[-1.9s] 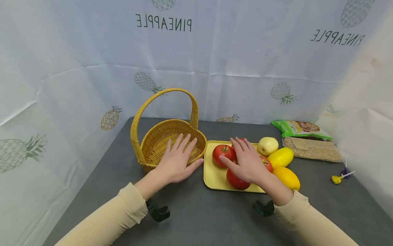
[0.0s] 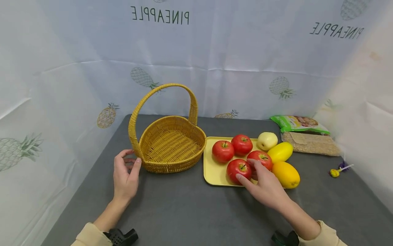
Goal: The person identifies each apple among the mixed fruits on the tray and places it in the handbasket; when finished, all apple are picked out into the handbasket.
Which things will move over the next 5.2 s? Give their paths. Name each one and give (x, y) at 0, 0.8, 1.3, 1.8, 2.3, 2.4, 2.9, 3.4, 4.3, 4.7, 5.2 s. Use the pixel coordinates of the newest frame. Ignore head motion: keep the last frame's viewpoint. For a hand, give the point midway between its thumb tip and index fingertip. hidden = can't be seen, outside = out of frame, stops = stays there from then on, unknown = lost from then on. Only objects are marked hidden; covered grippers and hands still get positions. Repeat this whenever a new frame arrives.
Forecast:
red apple: (238, 172) (235, 171) (233, 171) (231, 169) (225, 164) (223, 162) (216, 155) (211, 147) (197, 134) (194, 132) (190, 130)
left hand: (132, 155) (140, 154) (144, 154) (145, 153) (145, 157) (144, 158) stops
right hand: (242, 170) (236, 169) (235, 172) (233, 169) (228, 162) (226, 161) (220, 154) (213, 147) (199, 133) (196, 131) (192, 126)

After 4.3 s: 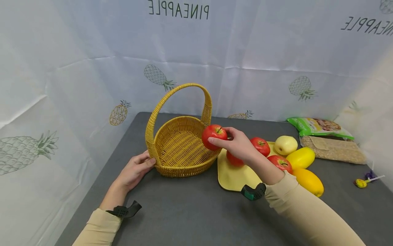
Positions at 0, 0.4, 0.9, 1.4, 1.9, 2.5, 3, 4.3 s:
red apple: (214, 137) (210, 135) (207, 132) (199, 130) (198, 128) (190, 127) (187, 129) (188, 133)
right hand: (215, 135) (212, 133) (207, 128) (200, 126) (197, 126) (189, 126) (186, 128) (189, 129)

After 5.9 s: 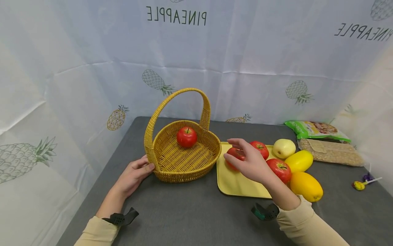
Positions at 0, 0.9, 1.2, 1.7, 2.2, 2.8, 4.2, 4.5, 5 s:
red apple: (234, 158) (234, 158) (234, 158) (239, 159) (235, 161) (233, 165) (233, 153) (231, 149) (218, 143)
right hand: (227, 149) (242, 153) (242, 153) (240, 155) (238, 156) (232, 165) (236, 150) (234, 146) (220, 141)

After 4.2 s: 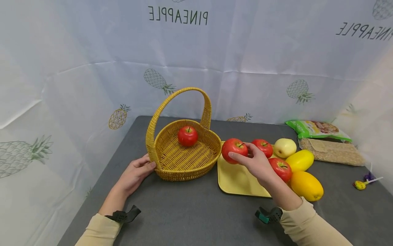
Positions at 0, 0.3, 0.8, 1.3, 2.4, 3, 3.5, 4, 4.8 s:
red apple: (234, 151) (232, 148) (219, 142) (207, 141) (194, 141) (188, 136) (181, 139) (175, 140) (170, 145)
right hand: (236, 149) (235, 145) (221, 140) (208, 140) (194, 139) (187, 135) (181, 137) (175, 138) (169, 145)

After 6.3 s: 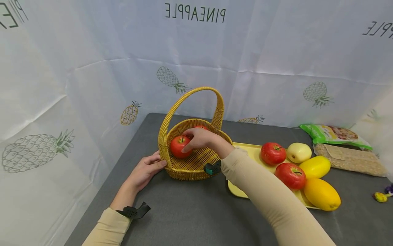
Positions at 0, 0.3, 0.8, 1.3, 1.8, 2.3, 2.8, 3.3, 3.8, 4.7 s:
right hand: (181, 143) (184, 143) (192, 145) (204, 150) (218, 156) (238, 164) (251, 168) (268, 162) (282, 160) (288, 167)

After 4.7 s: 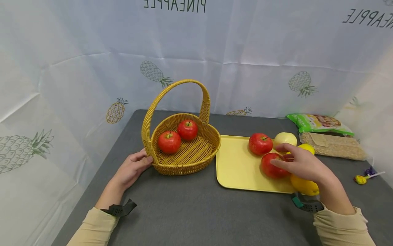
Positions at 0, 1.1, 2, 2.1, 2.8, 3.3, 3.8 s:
red apple: (274, 166) (256, 170) (243, 167) (242, 167) (240, 160) (238, 153) (233, 148)
right hand: (273, 157) (254, 165) (243, 165) (242, 165) (241, 156) (240, 149) (234, 144)

